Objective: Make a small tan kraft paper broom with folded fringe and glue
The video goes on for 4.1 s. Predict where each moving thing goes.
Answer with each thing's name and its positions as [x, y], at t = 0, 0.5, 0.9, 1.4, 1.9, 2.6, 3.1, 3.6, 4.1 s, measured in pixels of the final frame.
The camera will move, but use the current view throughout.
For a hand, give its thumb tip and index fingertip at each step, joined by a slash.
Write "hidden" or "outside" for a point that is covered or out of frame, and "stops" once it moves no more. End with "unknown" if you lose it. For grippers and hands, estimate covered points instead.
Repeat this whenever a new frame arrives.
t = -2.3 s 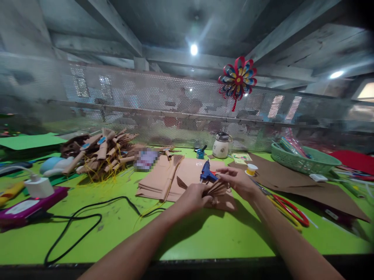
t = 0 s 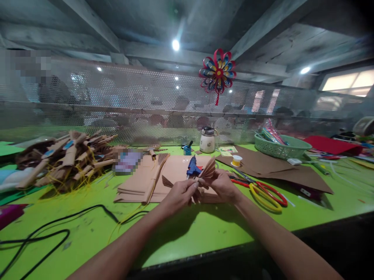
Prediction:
pleated tan paper fan piece: [206, 175] [203, 175] [204, 174] [201, 181] [201, 179] [201, 178] [199, 183] [200, 179] [200, 184]
left hand: [200, 184]/[204, 190] [200, 184]/[199, 195] [201, 183]/[201, 194] [199, 181]/[197, 195] [195, 183]/[196, 190] [196, 182]/[195, 192] [193, 184]/[191, 194] [194, 178]/[194, 193] [197, 180]/[196, 195]
right hand: [201, 182]/[202, 181] [200, 182]/[198, 180] [199, 180]/[199, 180] [196, 186]/[195, 183] [197, 182]/[195, 180] [196, 184]/[195, 180] [193, 191]/[192, 185] [197, 181]/[195, 180] [196, 186]/[192, 186]

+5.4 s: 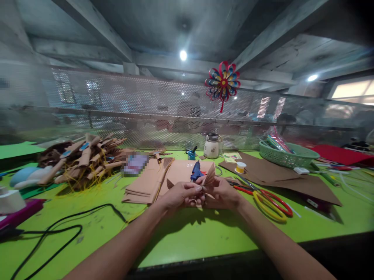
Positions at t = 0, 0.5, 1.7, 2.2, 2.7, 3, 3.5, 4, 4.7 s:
pleated tan paper fan piece: [209, 182] [202, 181] [210, 192] [205, 182] [201, 180] [201, 180] [202, 179] [201, 180] [205, 183]
left hand: [202, 190]/[204, 195] [201, 188]/[199, 191] [205, 199]/[202, 203] [201, 192]/[199, 195] [201, 187]/[198, 191] [202, 189]/[201, 194] [203, 189]/[201, 197] [204, 191]/[201, 199] [199, 188]/[197, 197]
right hand: [206, 191]/[200, 183] [208, 181]/[203, 180] [211, 176]/[215, 181] [221, 165]/[219, 173] [207, 177]/[205, 186] [205, 180]/[205, 187] [205, 179]/[206, 187] [204, 179]/[206, 188] [209, 177]/[209, 185]

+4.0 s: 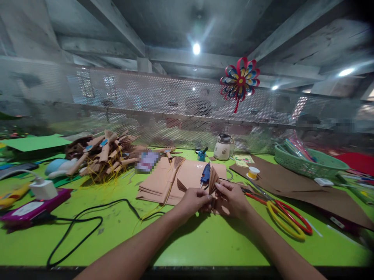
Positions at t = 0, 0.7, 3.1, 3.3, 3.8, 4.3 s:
smartphone: [147, 162] [147, 162] [138, 157] [141, 171] [160, 184] [163, 186]
left hand: [216, 197]/[212, 204] [211, 192]/[208, 201] [143, 169]/[134, 163] [148, 188]/[124, 173] [168, 207]/[138, 191] [171, 217]/[135, 197]

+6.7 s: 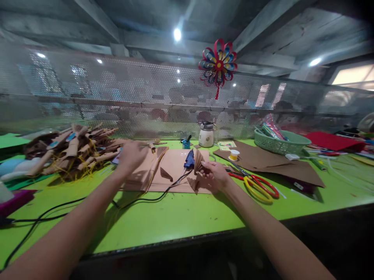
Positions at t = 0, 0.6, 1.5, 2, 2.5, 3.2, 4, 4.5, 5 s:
pleated tan paper fan piece: [198, 166] [194, 167] [191, 181] [188, 186] stops
small tan paper broom: [155, 167] [155, 167] [155, 167] [155, 167] [153, 165] [149, 143] [155, 148] [157, 152] [158, 148]
blue hot glue gun: [189, 160] [189, 160] [189, 160] [189, 160] [189, 160] [189, 160] [191, 155] [188, 157] [192, 142]
right hand: [201, 162]/[202, 169] [197, 167]/[198, 174] [192, 183]/[187, 180] [206, 182]/[206, 184] [201, 168]/[199, 171] [195, 169]/[198, 166] [197, 162]/[199, 162] [191, 164]/[193, 160] [196, 145]/[189, 149]

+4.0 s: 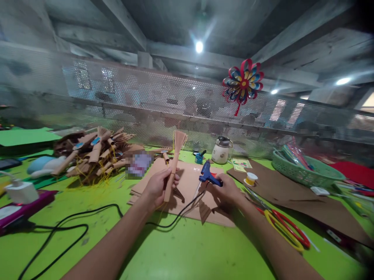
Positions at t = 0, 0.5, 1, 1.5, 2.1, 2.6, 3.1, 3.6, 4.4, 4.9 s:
small tan paper broom: [174, 165] [175, 169] [177, 166] [183, 160] stops
blue hot glue gun: [207, 174] [204, 176] [215, 166] [206, 175] stops
left hand: [172, 170]/[179, 170] [175, 173]/[180, 174] [178, 172]/[180, 175] [183, 174]/[183, 181] [186, 175]/[185, 182] stops
right hand: [214, 184]/[215, 183] [207, 184]/[208, 180] [220, 170]/[210, 172] [211, 179]/[202, 183] [210, 177]/[202, 182] [211, 177]/[202, 180] [210, 177]/[205, 188] [210, 178]/[207, 190] [211, 178]/[204, 184] [210, 178]/[206, 186]

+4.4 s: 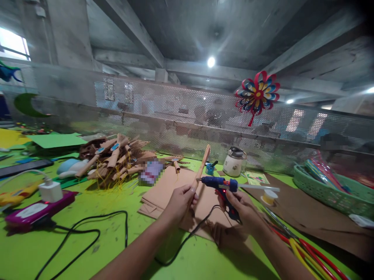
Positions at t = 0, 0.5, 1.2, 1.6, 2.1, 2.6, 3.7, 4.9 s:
small tan paper broom: [199, 173] [198, 174] [200, 175] [201, 176] [201, 176] [200, 177] [200, 177] [187, 177]
blue hot glue gun: [222, 187] [223, 188] [222, 190] [222, 188] [223, 188] [222, 190] [223, 188] [232, 181]
left hand: [201, 187]/[198, 197] [200, 188]/[198, 196] [200, 188]/[198, 197] [201, 190]/[198, 197] [200, 189]/[198, 196] [200, 189]/[200, 195] [200, 190]/[199, 197] [189, 183]/[191, 188]
right hand: [226, 192]/[218, 198] [226, 193]/[220, 201] [226, 196]/[223, 207] [226, 195]/[223, 205] [226, 195]/[221, 203] [225, 196]/[222, 205] [225, 196]/[222, 205] [235, 182]/[227, 187]

